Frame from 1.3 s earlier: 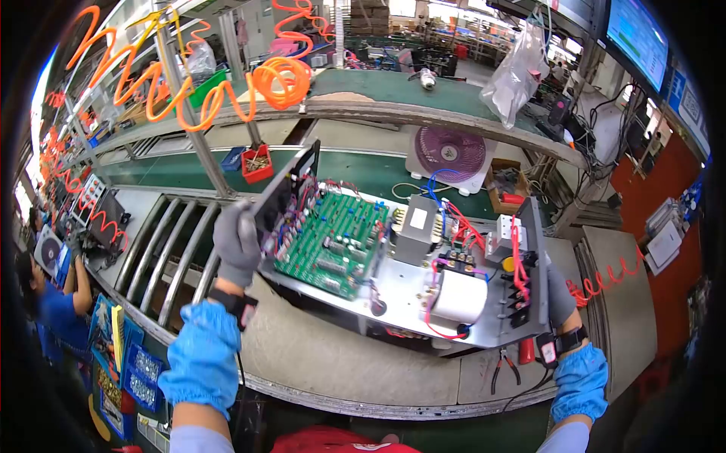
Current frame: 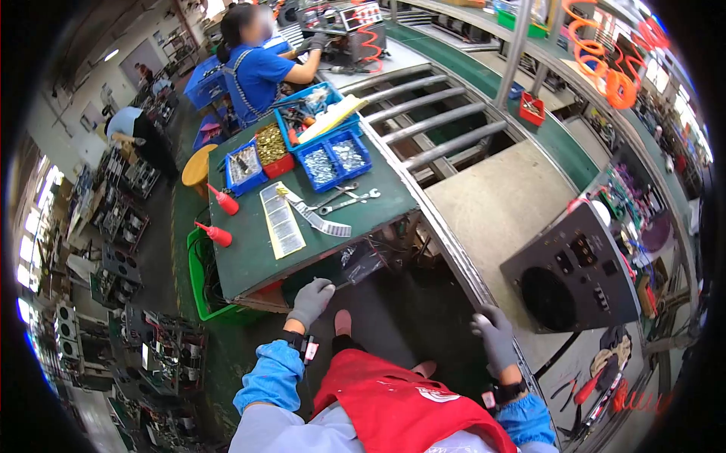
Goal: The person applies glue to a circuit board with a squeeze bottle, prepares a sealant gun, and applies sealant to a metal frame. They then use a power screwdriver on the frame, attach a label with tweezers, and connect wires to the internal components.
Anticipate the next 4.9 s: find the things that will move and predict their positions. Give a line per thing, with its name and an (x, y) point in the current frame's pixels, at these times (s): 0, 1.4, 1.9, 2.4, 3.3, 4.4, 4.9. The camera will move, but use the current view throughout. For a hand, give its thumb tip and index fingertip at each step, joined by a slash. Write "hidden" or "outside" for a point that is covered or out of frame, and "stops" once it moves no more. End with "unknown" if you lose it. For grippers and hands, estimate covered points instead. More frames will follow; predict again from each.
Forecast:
metal tweezers: hidden hidden hidden (382, 257) (347, 242) (327, 238) (325, 233)
narrow strip of barcode labels: (312, 215) hidden hidden (296, 201) (298, 212) (304, 207) (302, 206)

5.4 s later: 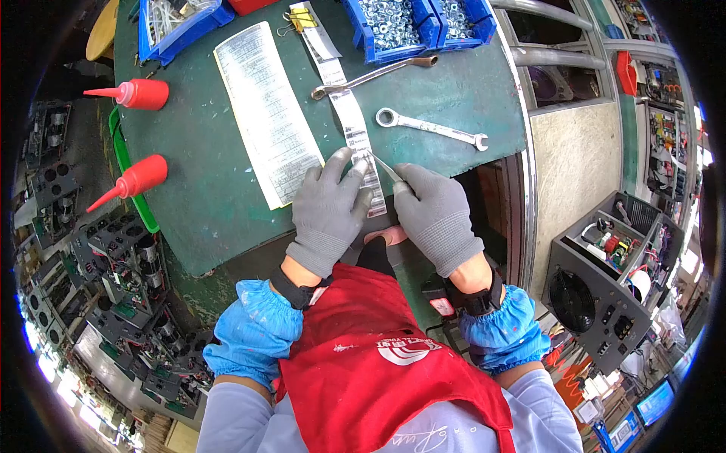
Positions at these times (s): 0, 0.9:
right hand: (402, 184)/(402, 182) (396, 168)/(393, 162)

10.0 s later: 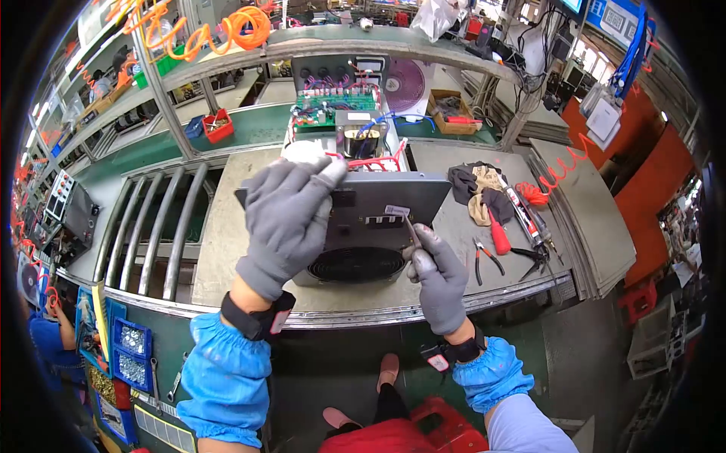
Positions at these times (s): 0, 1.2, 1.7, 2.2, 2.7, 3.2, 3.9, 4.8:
metal tweezers: (412, 232) (411, 219) (410, 216) (315, 331) (263, 388) (164, 432) (175, 432) (174, 432)
left hand: (326, 198)/(339, 165) (365, 200)/(366, 169) (395, 205)/(361, 170) (370, 236)/(339, 184) (216, 449)/(207, 445) outside/(178, 449) (184, 445)/(172, 437) (185, 444)/(176, 439)
right hand: (418, 257)/(417, 229) (418, 240)/(416, 218) (419, 241)/(417, 220) (397, 328)/(388, 318) (280, 388)/(269, 386) (167, 435)/(168, 429) (177, 432)/(176, 429) (179, 435)/(175, 431)

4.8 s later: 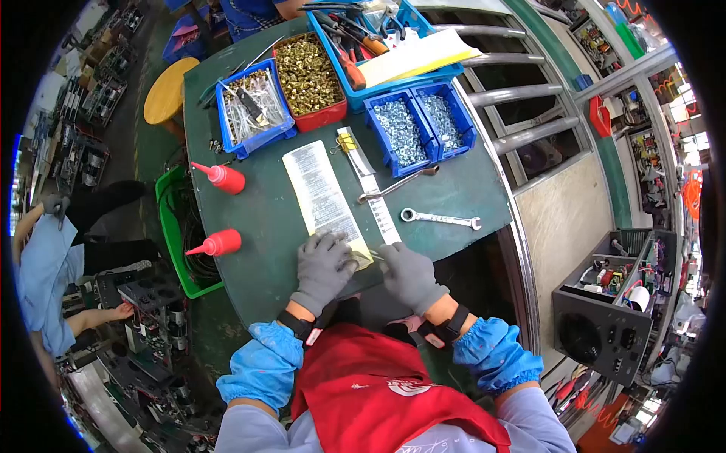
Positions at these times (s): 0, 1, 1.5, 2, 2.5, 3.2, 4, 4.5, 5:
metal tweezers: (378, 257) (550, 343) (575, 385) (598, 375) (602, 370) (603, 371) (596, 380) (592, 385) (541, 363)
silver rectangular rating label: (353, 251) (527, 343) (575, 376) (603, 363) (605, 359) stops
left hand: (351, 266)/(348, 249) (537, 347)/(527, 340) (585, 377)/(583, 370) (605, 363)/(605, 358) (606, 358)/(604, 354) (607, 356)/(606, 351) (596, 351)/(596, 342) (586, 367)/(592, 365) (511, 347)/(509, 349)
right hand: (383, 269)/(381, 257) (548, 361)/(541, 358) (582, 389)/(577, 389) (602, 375)/(600, 374) (603, 370)/(601, 370) (604, 368)/(604, 366) (599, 380)/(600, 377) (597, 375)/(593, 370) (591, 369)/(593, 367)

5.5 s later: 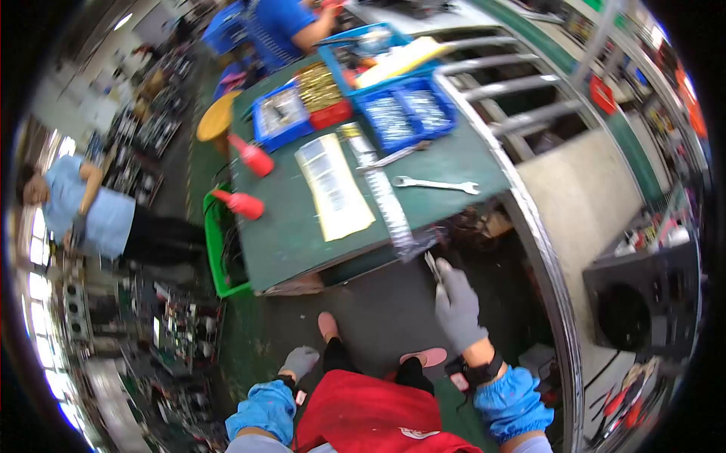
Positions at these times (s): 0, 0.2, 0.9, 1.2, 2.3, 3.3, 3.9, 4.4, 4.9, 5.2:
metal tweezers: (433, 268) (365, 199) (376, 200) (376, 200) (376, 200) hidden hidden hidden hidden hidden
black cable with pink terminals: hidden hidden (258, 251) (195, 239) (90, 302) (339, 392) (521, 443) (621, 406) stops
pneumatic screwdriver: (609, 436) (609, 436) (609, 436) (609, 436) (609, 436) (609, 436) (609, 436) (609, 436) (615, 431) (613, 420)
left hand: (317, 357)/(316, 356) (295, 336)/(295, 334) (259, 255)/(259, 254) (190, 246)/(194, 250) (49, 319)/(57, 318) (259, 344)/(267, 342) outside/(555, 450) (618, 425)/(606, 429) (617, 422)/(611, 428) (617, 421)/(612, 425)
right hand: (444, 285)/(442, 262) (361, 219)/(349, 194) (358, 207)/(361, 191) (353, 206)/(354, 190) (148, 348)/(158, 323) outside outside outside (610, 451)/(611, 449) (620, 429)/(627, 423)

